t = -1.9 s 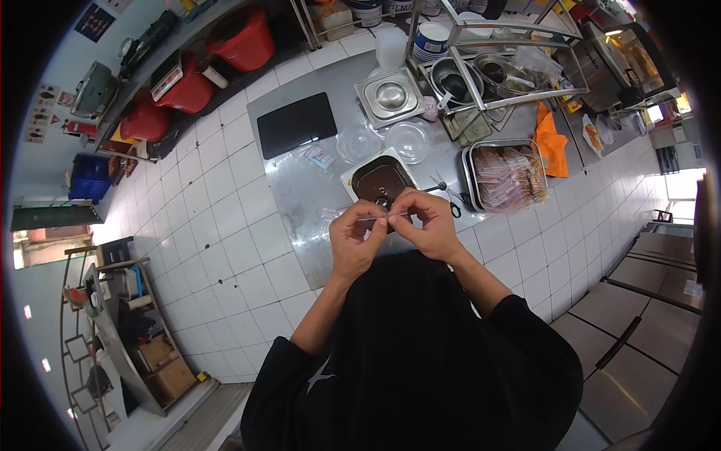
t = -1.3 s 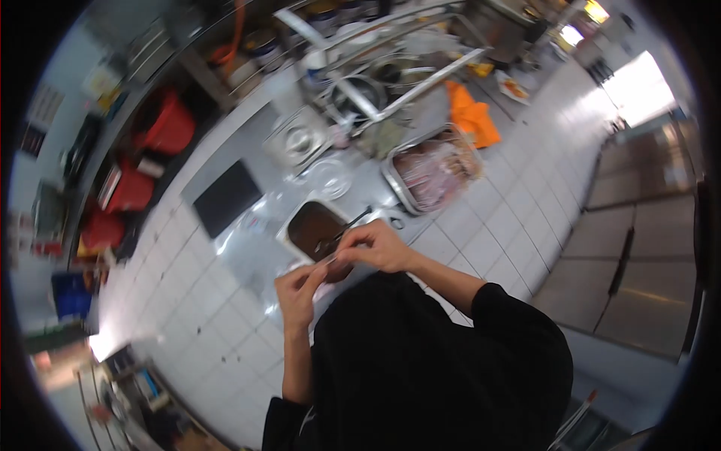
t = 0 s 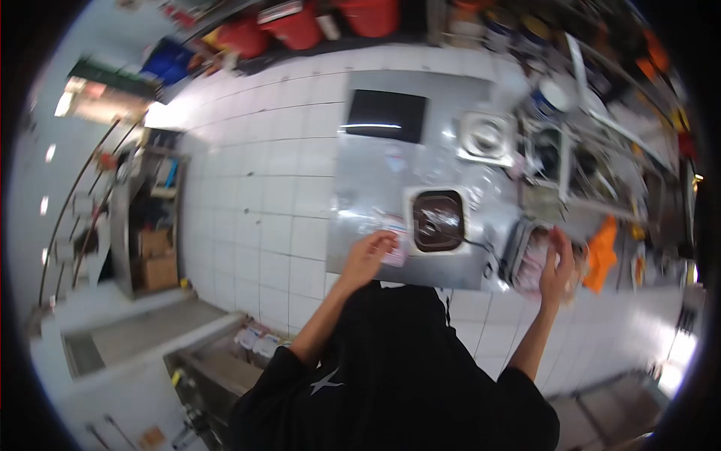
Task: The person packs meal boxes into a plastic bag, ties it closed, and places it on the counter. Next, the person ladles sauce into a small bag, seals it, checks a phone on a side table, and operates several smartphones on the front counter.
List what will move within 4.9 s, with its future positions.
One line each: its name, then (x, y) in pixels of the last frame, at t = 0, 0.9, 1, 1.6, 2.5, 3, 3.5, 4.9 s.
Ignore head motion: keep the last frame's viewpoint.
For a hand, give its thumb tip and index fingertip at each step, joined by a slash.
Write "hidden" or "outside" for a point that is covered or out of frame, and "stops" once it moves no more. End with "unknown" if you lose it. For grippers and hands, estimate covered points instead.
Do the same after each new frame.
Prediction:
plastic cup with pink drink and straw: hidden hidden hidden (117, 161) (117, 161) (115, 158) (98, 133) (93, 126)
left hand: (389, 242)/(396, 240) (189, 245)/(194, 247) (199, 245)/(203, 247) (171, 238)/(175, 240) (111, 154)/(111, 155) (110, 154)/(107, 154) (88, 135)/(87, 128) (80, 133)/(76, 132)
right hand: (552, 247)/(556, 232) (297, 243)/(303, 244) (291, 237)/(297, 239) (158, 158)/(161, 160) (152, 117)/(152, 119) (146, 143)/(148, 144) (148, 146)/(151, 147) (161, 160)/(164, 160)

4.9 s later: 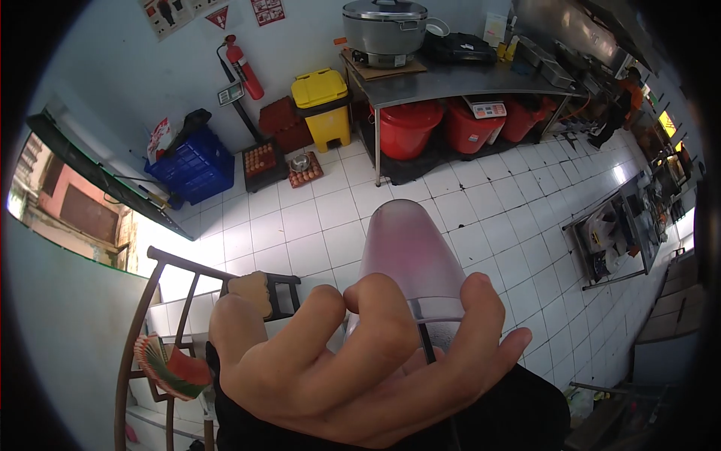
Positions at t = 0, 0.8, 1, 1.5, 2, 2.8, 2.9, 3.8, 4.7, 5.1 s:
plastic cup with pink drink and straw: (410, 276) (402, 274) (402, 275) (404, 279) (406, 286) (342, 346) (316, 364) (221, 366) stops
left hand: (428, 345)/(519, 326) (442, 346)/(493, 304) (441, 354)/(457, 305) (438, 329)/(494, 330) (456, 376)/(488, 340) (305, 365)/(325, 364) (281, 381)/(279, 375) (218, 362)/(201, 361) (308, 338)/(290, 344) (309, 339)/(291, 337)
right hand: (424, 329)/(424, 327) (425, 328)/(425, 326) (425, 328)/(425, 326) (426, 328)/(425, 326) (426, 329)/(426, 327) (433, 335)/(433, 332) (439, 335)/(439, 333) (456, 348)/(456, 349) (502, 361)/(500, 361) (462, 328)/(461, 329)

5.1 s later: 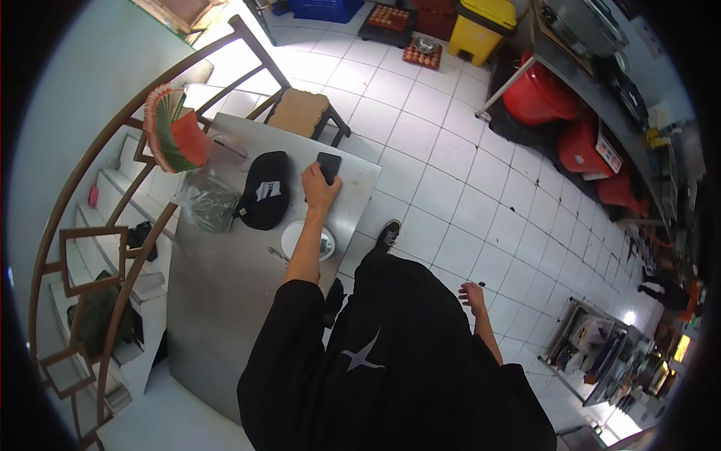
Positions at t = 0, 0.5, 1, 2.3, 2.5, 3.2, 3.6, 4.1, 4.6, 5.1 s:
left hand: (336, 178)/(319, 164) (326, 186)/(308, 167) (336, 195)/(303, 173) (325, 189)/(307, 175) (319, 184)/(309, 175) (313, 177)/(307, 175) (336, 185)/(311, 174) (338, 187)/(312, 168) (357, 182)/(347, 156) (483, 276)/(478, 270)
right hand: (464, 285)/(461, 285) (454, 266)/(451, 267) (462, 274)/(459, 275) (450, 269)/(447, 271) (447, 272)/(443, 273) (448, 273)/(445, 274) (451, 273)/(447, 274) (450, 282)/(445, 282) (450, 305)/(446, 308) (456, 375)/(455, 371)

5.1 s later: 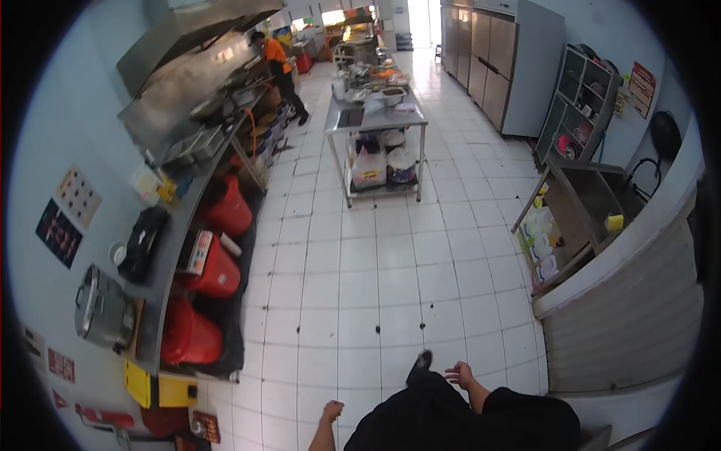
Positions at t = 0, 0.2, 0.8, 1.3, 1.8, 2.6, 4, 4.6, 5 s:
left hand: (344, 403)/(343, 405) (394, 348)/(390, 347) (477, 172)/(475, 177) (471, 115)/(470, 116) (445, 77)/(444, 77) (431, 51)/(430, 51) (404, 31)/(405, 32) (401, 26)/(402, 27) (392, 25)/(392, 26)
right hand: (455, 366)/(452, 368) (466, 324)/(465, 328) (480, 186)/(476, 180) (476, 119)/(474, 118) (449, 79)/(446, 79) (434, 53)/(432, 54) (408, 28)/(408, 28) (403, 26)/(402, 26) (393, 24)/(392, 24)

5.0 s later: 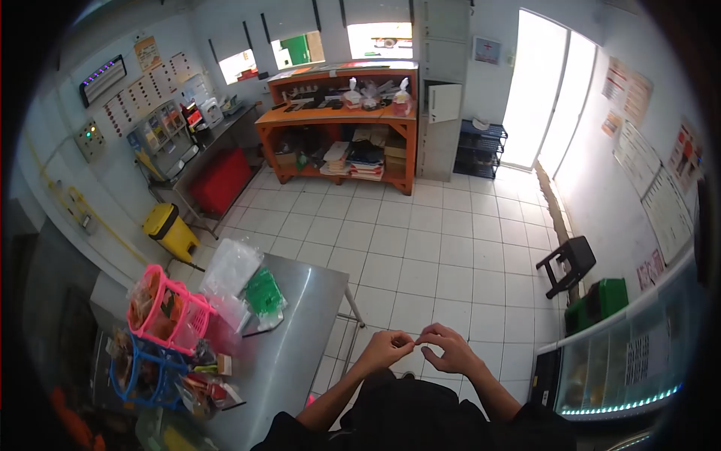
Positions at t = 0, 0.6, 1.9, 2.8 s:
left hand: (414, 345)/(412, 344) (371, 162)/(370, 165) (309, 105)/(306, 108) (309, 95)/(309, 94)
right hand: (425, 350)/(420, 344) (377, 160)/(372, 157) (333, 102)/(338, 100) (336, 102)/(339, 100)

